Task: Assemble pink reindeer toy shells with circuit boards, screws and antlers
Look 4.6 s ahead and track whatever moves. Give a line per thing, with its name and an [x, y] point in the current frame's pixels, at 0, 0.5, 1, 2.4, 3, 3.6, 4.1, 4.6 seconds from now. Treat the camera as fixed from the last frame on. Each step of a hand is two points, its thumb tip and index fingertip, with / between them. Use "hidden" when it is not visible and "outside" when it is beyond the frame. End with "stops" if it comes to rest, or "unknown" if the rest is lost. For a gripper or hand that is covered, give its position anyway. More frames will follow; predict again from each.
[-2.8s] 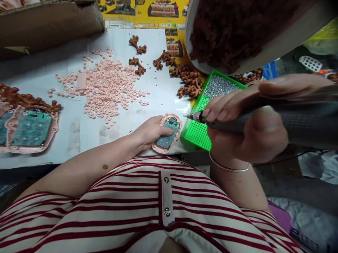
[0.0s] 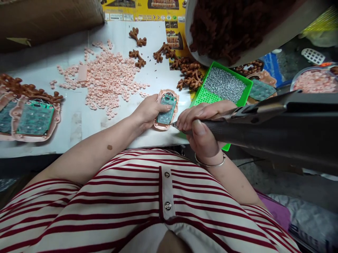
pink toy shell with circuit board: [166, 110] [153, 112] [126, 122] [128, 123] [126, 127] [129, 129] [131, 128] [127, 127]
grey electric screwdriver: [267, 129] [313, 153] [301, 153] stops
brown plastic antlers: [137, 58] [137, 58] [137, 58] [129, 98] [132, 103] [137, 108] [141, 107] [137, 102]
left hand: [175, 109]/[174, 100] [160, 110]/[163, 104] [125, 123]/[133, 113] [125, 121]/[132, 114] [123, 124]/[130, 117] [127, 129]/[134, 121] [130, 130]/[133, 122] [124, 124]/[131, 117]

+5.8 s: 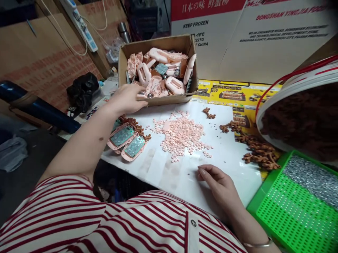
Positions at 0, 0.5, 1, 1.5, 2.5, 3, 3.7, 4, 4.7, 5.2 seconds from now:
pink toy shell: hidden hidden hidden [178, 105] [198, 166] [202, 180] [204, 173] [206, 183] [210, 193] [199, 187]
green circuit board: hidden hidden hidden [173, 151] [196, 194] [208, 210] [222, 200] [218, 202] [222, 223] [207, 219]
small round black speaker: hidden hidden hidden [189, 158] [233, 185] [220, 177] [250, 195] [228, 180] [215, 182] [203, 171]
left hand: [147, 104]/[146, 93] [172, 89]/[178, 79] unknown
right hand: [200, 169]/[198, 170] [201, 166]/[196, 171] [199, 169]/[194, 171] [188, 170]/[188, 158] [230, 196]/[223, 170] [223, 184]/[219, 178] [248, 201]/[249, 197] [230, 187]/[227, 183] [210, 185]/[215, 177] [200, 191]/[198, 167]

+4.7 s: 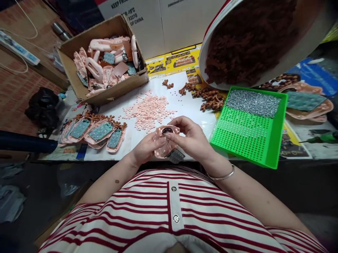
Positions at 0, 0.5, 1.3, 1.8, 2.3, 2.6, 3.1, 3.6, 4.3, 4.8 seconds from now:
pink toy shell: [165, 141] [164, 144] [155, 140] [157, 142] [159, 144] [161, 147] [161, 148] stops
green circuit board: [176, 156] [173, 161] [174, 143] [176, 131] [175, 130] [171, 131] [170, 132] [165, 126] stops
small round black speaker: [167, 131] [161, 130] [153, 128] [155, 130] [157, 132] [159, 133] [160, 135] stops
left hand: [168, 139]/[175, 132] [167, 125]/[166, 134] [160, 128]/[157, 127] [161, 133]/[162, 131] [164, 137]/[165, 133] [165, 137]/[167, 135] [167, 140]/[168, 136] [168, 141]/[168, 139] [165, 143]/[169, 138] [165, 141]/[168, 139]
right hand: [164, 136]/[168, 130] [163, 145]/[164, 131] [176, 144]/[173, 138] [185, 128]/[177, 130] [182, 127]/[175, 130] [169, 137]/[171, 127] [169, 139]/[167, 129] [160, 121]/[162, 122] [167, 124]/[171, 120] [164, 125]/[166, 125]

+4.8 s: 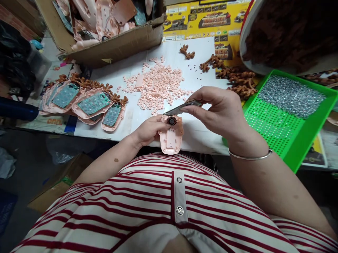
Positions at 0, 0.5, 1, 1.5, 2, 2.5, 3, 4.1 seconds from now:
pink toy shell: [171, 136] [171, 135] [170, 133] [169, 131] [165, 128] [167, 128] stops
green circuit board: [182, 108] [179, 104] [180, 105] [177, 114] [169, 124] [169, 127] stops
small round black speaker: [172, 121] [171, 120] [169, 117] [166, 115] [163, 113] [164, 114] [165, 115] hidden
left hand: [177, 128]/[179, 125] [175, 126]/[174, 126] [172, 124]/[175, 120] [170, 121]/[173, 117] [168, 119]/[174, 113] [169, 119]/[173, 114] [170, 122]/[173, 117] [174, 126]/[176, 116]
right hand: [181, 107]/[182, 108] [176, 101]/[167, 90] [185, 115]/[174, 101] [176, 121]/[183, 113] [173, 136]/[167, 129] [172, 137]/[167, 134] [170, 141]/[167, 135] [161, 145]/[169, 116]

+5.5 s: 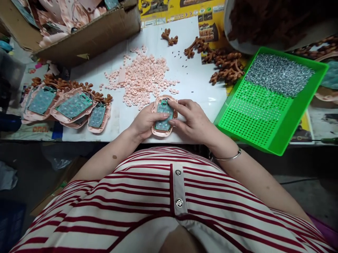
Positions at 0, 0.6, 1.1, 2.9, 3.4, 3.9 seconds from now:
grey electric screwdriver: [331, 141] [331, 141] hidden hidden hidden outside
pink toy shell: [164, 117] [163, 116] [194, 118] [200, 115] stops
green circuit board: [164, 117] [163, 115] [194, 118] [200, 115] stops
left hand: [173, 116]/[172, 102] [172, 116]/[171, 105] [208, 121]/[206, 105] [213, 115]/[208, 103] [211, 115]/[212, 101] [212, 116]/[212, 103]
right hand: [169, 122]/[166, 102] [175, 125]/[174, 100] unknown

